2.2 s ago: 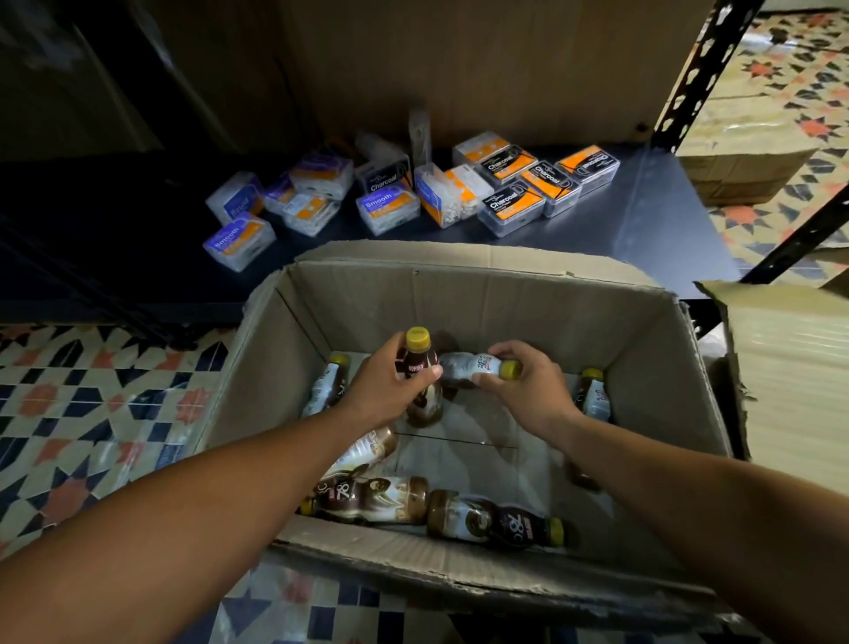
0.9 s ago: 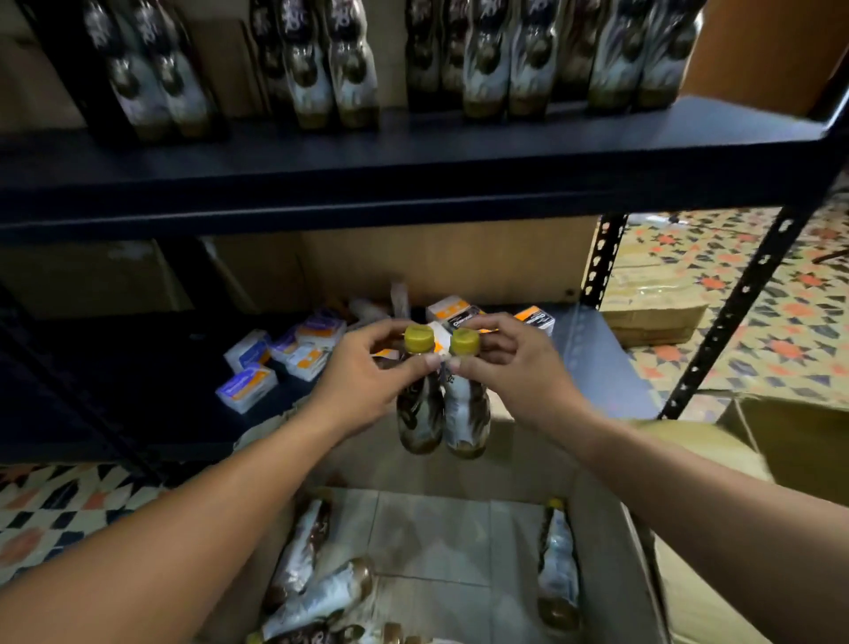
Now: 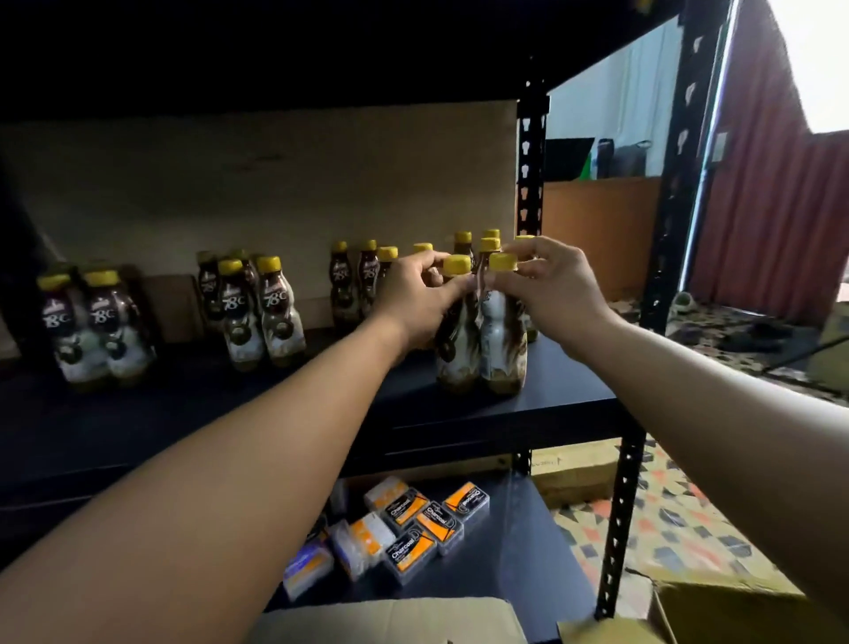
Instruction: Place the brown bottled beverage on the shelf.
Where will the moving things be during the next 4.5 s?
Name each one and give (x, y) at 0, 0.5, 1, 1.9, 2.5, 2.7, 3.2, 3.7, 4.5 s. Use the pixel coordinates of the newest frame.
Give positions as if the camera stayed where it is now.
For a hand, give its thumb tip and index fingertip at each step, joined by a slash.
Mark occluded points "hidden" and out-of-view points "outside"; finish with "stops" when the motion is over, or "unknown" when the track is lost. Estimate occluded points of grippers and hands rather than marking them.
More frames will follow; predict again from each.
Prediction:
brown bottle with yellow cap: (458, 325) (469, 316) (470, 316) (475, 315) (468, 317) (468, 317) (464, 318) (464, 318) hidden
brown bottle with yellow cap: (503, 324) (513, 315) (515, 316) (519, 314) (511, 315) (512, 314) (511, 317) (503, 332) hidden
left hand: (486, 271)/(465, 263) (486, 274)/(473, 252) (478, 264)/(472, 244) (474, 265)/(477, 242) (466, 268)/(471, 245) (464, 267)/(469, 245) (453, 285)/(444, 251) (387, 402)/(395, 400) outside
right hand: (480, 276)/(498, 252) (501, 260)/(503, 244) (509, 256)/(507, 238) (500, 259)/(506, 240) (501, 254)/(502, 238) (497, 257)/(501, 237) (510, 253)/(513, 241) (418, 405)/(422, 416) outside

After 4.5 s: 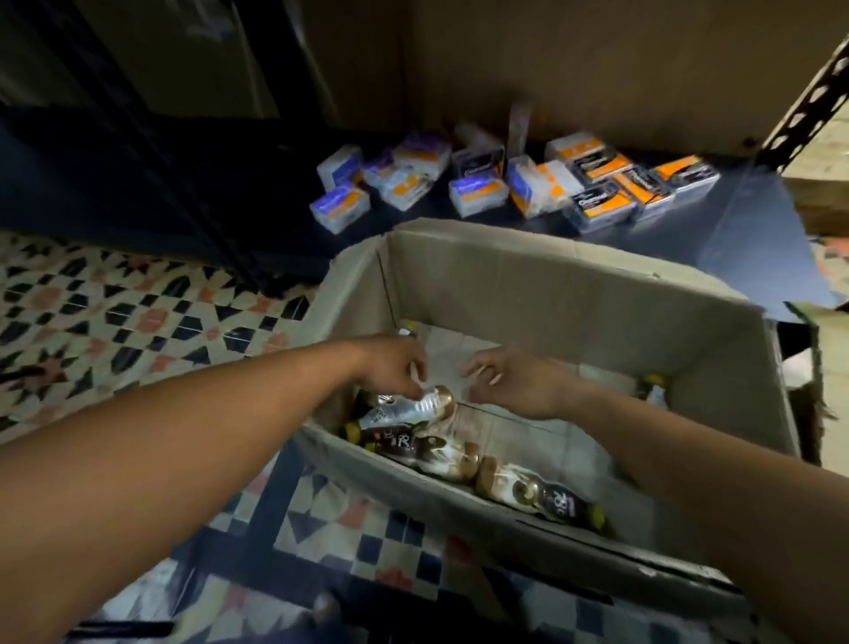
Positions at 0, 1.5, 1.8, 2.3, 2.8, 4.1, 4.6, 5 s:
brown bottle with yellow cap: (405, 410) (416, 356) (419, 351) (430, 350) (474, 358) (464, 201) outside hidden
brown bottle with yellow cap: (414, 449) (428, 448) (490, 402) (506, 369) (526, 369) (523, 224) hidden hidden
left hand: (424, 398)/(424, 383) (417, 351)/(421, 313) (425, 348)/(426, 311) (442, 350)/(443, 332) (480, 353)/(486, 304) (488, 166)/(490, 106) unknown
right hand: (461, 393)/(461, 378) (430, 465)/(419, 421) (490, 425)/(489, 369) (495, 397)/(500, 333) (512, 349)/(522, 330) (507, 220)/(523, 180) unknown

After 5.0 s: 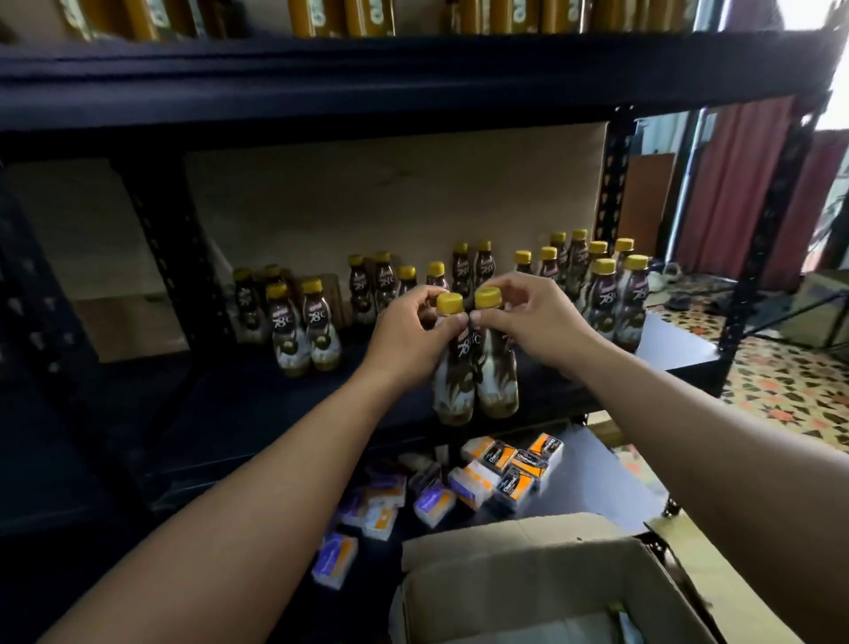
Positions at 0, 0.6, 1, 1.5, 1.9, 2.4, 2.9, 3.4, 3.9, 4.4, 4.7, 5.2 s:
brown bottle with yellow cap: (454, 361) (476, 340) (477, 337) (489, 325) stops
brown bottle with yellow cap: (495, 355) (514, 337) (514, 336) (521, 322) (521, 315) stops
left hand: (466, 313)/(457, 297) (487, 304)/(479, 286) (485, 303)/(479, 277) (496, 294)/(492, 272) (499, 289)/(494, 269) (493, 290)/(494, 266) (492, 289)/(492, 265) (493, 291)/(490, 266) (493, 291)/(490, 266) (493, 292)/(490, 267) (493, 292)/(489, 267) (474, 332)/(460, 298)
right hand: (470, 316)/(476, 295) (498, 306)/(508, 290) (510, 303)/(509, 273) (517, 291)/(514, 267) (516, 287)/(514, 263) (519, 278)/(518, 266) (518, 278)/(516, 265) (518, 280)/(516, 265) (516, 280)/(513, 265) (517, 280)/(513, 266) (519, 280)/(514, 264) (536, 309)/(537, 293)

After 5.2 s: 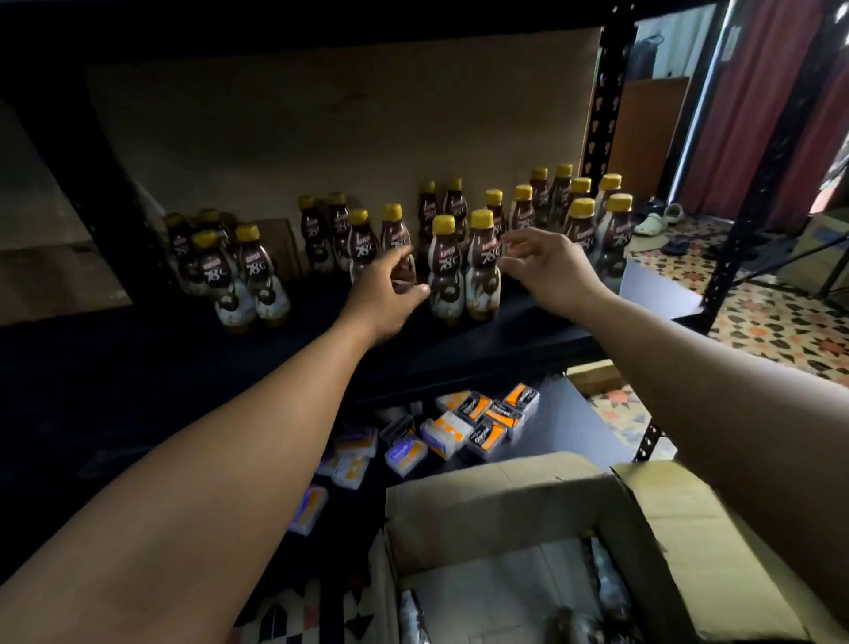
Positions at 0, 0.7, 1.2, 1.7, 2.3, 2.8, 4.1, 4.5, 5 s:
brown bottle with yellow cap: (578, 629) (578, 629) outside (517, 622) (511, 608) (505, 611) (317, 304) (294, 302) (275, 301)
brown bottle with yellow cap: (606, 579) (606, 579) (606, 579) (595, 585) (590, 584) (572, 595) (372, 291) (345, 299) (337, 299)
left hand: (427, 286)/(413, 246) (529, 534)/(532, 533) outside/(591, 625) outside/(497, 621) (512, 630)/(509, 595) (510, 592)/(500, 586) (332, 238)/(322, 246) (322, 264)/(312, 245) (317, 263)/(309, 244)
right hand: (498, 259)/(500, 240) (579, 512)/(579, 511) (587, 539)/(587, 531) (578, 562)/(584, 545) (568, 566)/(564, 542) (547, 580)/(553, 562) (346, 243)/(354, 216) (334, 267)/(334, 237) (332, 266)/(328, 232)

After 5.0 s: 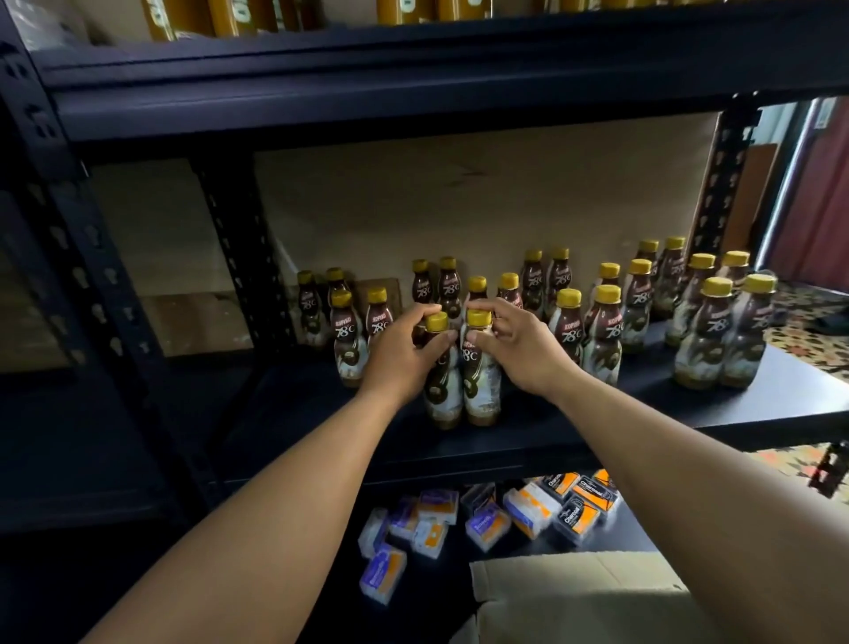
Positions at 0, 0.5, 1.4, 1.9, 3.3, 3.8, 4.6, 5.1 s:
brown bottle with yellow cap: (442, 372) (428, 365) (432, 363) (428, 361) (423, 363) (412, 364) stops
brown bottle with yellow cap: (482, 369) (470, 361) (471, 359) (465, 357) (460, 359) stops
left hand: (455, 330)/(446, 311) (429, 324)/(416, 310) (424, 327)/(436, 298) (425, 325)/(435, 295) (418, 330)/(426, 300) (411, 333)/(418, 303) stops
right hand: (466, 333)/(463, 301) (460, 329)/(454, 300) (464, 317)/(459, 299) (457, 318)/(451, 301) (450, 319)/(448, 300) stops

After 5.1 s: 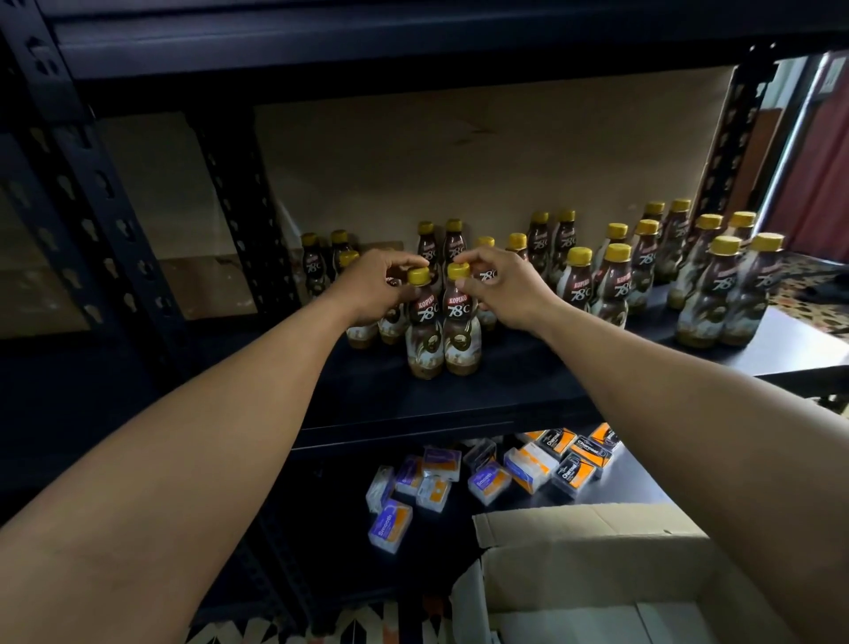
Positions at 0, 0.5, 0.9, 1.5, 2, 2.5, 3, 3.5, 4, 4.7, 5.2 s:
brown bottle with yellow cap: (423, 324) (423, 323) (422, 299) stops
brown bottle with yellow cap: outside outside outside outside outside outside outside outside (539, 575) (371, 357) (339, 346)
left hand: (425, 294)/(430, 263) (424, 295)/(429, 259) (415, 339)/(406, 312) (504, 586)/(501, 571) (488, 629)/(481, 591) (494, 628)/(477, 586) (497, 625)/(480, 585) (490, 637)/(482, 591) (448, 527)/(438, 509) (328, 421)/(313, 405) (324, 421)/(307, 397)
right hand: (456, 279)/(453, 260) (456, 280)/(450, 258) (501, 328)/(499, 310) (576, 550)/(569, 548) outside/(501, 639) outside/(496, 599) (508, 619)/(500, 594) (520, 635)/(514, 603) (515, 547)/(510, 513) (352, 315)/(358, 282) (327, 308)/(331, 279)

